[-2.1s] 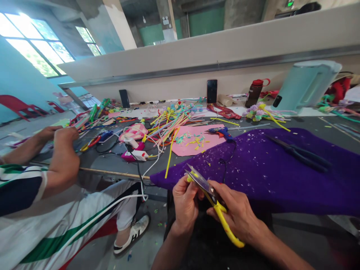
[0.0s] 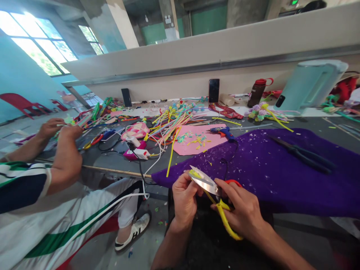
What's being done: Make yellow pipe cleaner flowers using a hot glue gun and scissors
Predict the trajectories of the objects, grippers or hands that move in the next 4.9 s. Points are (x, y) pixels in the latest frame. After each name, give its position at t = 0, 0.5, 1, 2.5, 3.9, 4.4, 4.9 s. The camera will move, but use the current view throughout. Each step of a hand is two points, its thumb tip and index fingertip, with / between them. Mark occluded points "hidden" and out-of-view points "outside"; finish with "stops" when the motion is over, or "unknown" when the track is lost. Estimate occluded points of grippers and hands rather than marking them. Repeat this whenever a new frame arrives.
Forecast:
scissors with yellow and red handles: (218, 194) (217, 194) (217, 195) (218, 195) (216, 169) (215, 170) (230, 179)
yellow pipe cleaner flower: (193, 175) (195, 175) (194, 175) (193, 176) (204, 177) (203, 177) (196, 176)
left hand: (200, 179)/(197, 182) (200, 179)/(199, 183) (200, 179)/(198, 183) (199, 178)/(198, 182) (207, 181)/(207, 182) (207, 180)/(207, 181) (200, 178)/(197, 177)
right hand: (216, 206)/(217, 181) (214, 206)/(216, 181) (215, 208)/(215, 183) (216, 205)/(215, 182) (212, 189)/(207, 172) (211, 190)/(206, 174) (222, 197)/(221, 174)

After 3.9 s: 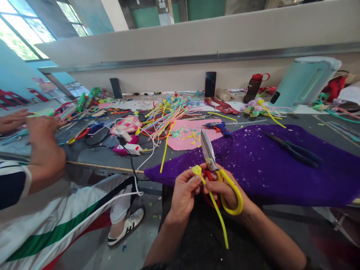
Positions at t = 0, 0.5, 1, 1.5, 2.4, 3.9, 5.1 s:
scissors with yellow and red handles: (211, 165) (210, 166) (225, 174) (231, 170) (227, 169) (209, 189) (210, 189)
yellow pipe cleaner flower: (199, 173) (197, 173) (190, 172) (204, 175) (204, 176) (189, 171) (187, 174)
left hand: (201, 177)/(202, 177) (202, 176)/(202, 177) (195, 174)/(191, 173) (205, 180)/(203, 180) (206, 180)/(203, 181) (195, 176)/(192, 176) (196, 176)/(194, 178)
right hand: (207, 185)/(202, 168) (206, 186)/(201, 170) (216, 193)/(216, 169) (213, 184)/(219, 159) (210, 179)/(216, 159) (205, 198)/(208, 175) (207, 198)/(208, 174)

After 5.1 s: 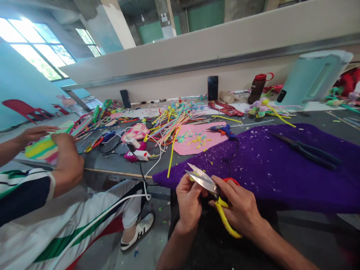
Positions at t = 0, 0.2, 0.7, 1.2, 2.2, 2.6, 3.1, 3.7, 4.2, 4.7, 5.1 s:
scissors with yellow and red handles: (217, 193) (217, 192) (224, 182) (215, 169) (215, 171) (212, 173) (230, 192) (227, 193) stops
yellow pipe cleaner flower: (193, 178) (192, 178) (195, 174) (200, 170) (201, 177) (202, 181) (199, 182) (197, 186) stops
left hand: (202, 180)/(200, 182) (201, 179)/(198, 181) (201, 177)/(200, 179) (203, 179)/(203, 176) (205, 180)/(207, 180) (205, 186)/(205, 189) (204, 186)/(204, 186) (203, 189)/(202, 184) stops
right hand: (214, 202)/(214, 178) (215, 201)/(214, 179) (216, 197)/(216, 174) (208, 189)/(207, 170) (211, 190)/(206, 172) (209, 194)/(206, 177) (228, 211)/(222, 182) (227, 208)/(222, 181) (226, 209)/(220, 184) stops

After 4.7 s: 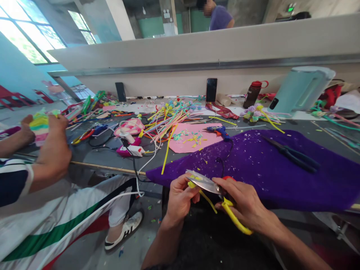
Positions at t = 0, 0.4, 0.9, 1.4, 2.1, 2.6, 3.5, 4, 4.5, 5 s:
scissors with yellow and red handles: (220, 192) (220, 192) (232, 192) (235, 191) (231, 195) (231, 199) (227, 201) (230, 202) (251, 184) (263, 160)
yellow pipe cleaner flower: (192, 184) (192, 184) (193, 180) (193, 180) (198, 179) (197, 178) (193, 177) (188, 177) (176, 171) (181, 169)
left hand: (198, 186)/(198, 184) (198, 186)/(198, 183) (198, 184)/(198, 185) (198, 183)/(199, 184) (198, 183)/(199, 185) (197, 183)/(195, 185) (195, 181)/(193, 183) (190, 180)/(190, 183) (180, 175)/(179, 174) (185, 173)/(181, 169)
right hand: (220, 205)/(215, 183) (220, 204)/(215, 182) (228, 206)/(224, 182) (232, 203)/(228, 181) (232, 209)/(226, 185) (235, 213)/(229, 188) (230, 216)/(224, 191) (233, 215)/(227, 191) (255, 197)/(251, 176) (261, 172)/(260, 156)

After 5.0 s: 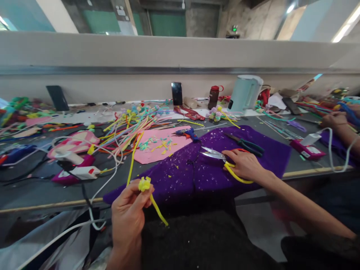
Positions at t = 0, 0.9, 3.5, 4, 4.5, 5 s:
scissors with yellow and red handles: (223, 157) (223, 149) (224, 145) stops
yellow pipe cleaner flower: (146, 185) (146, 179) (155, 169) (153, 141) (155, 129) (161, 136)
blue hot glue gun: (188, 133) (188, 133) (188, 133) (186, 132) (189, 134) (190, 123)
left hand: (150, 189)/(145, 185) (150, 183)/(155, 181) (159, 172)/(160, 171) (155, 143)/(156, 144) (156, 131)/(159, 133) (163, 138)/(165, 140)
right hand: (226, 167)/(224, 153) (219, 160)/(219, 152) unknown

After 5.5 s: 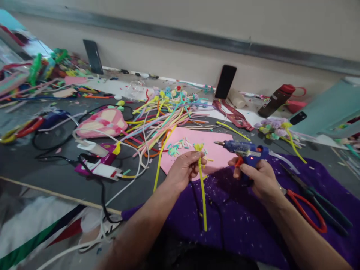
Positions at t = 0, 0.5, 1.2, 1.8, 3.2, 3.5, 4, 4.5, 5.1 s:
yellow pipe cleaner flower: (199, 150) (201, 152) (211, 137) (206, 142) (202, 141) stops
blue hot glue gun: (246, 152) (242, 150) (266, 147) (256, 148) (239, 151) (238, 151) (237, 153) (240, 152) (237, 155)
left hand: (201, 154)/(204, 156) (204, 156)/(207, 158) (212, 143)/(213, 143) (212, 147)/(213, 148) (205, 146)/(207, 146) stops
right hand: (241, 165)/(236, 159) (241, 166)/(233, 162) (264, 168)/(243, 158) (262, 160)/(241, 158) (239, 164)/(237, 140) (236, 164)/(234, 141) (235, 167)/(231, 144) (238, 166)/(233, 144) (234, 168)/(229, 147)

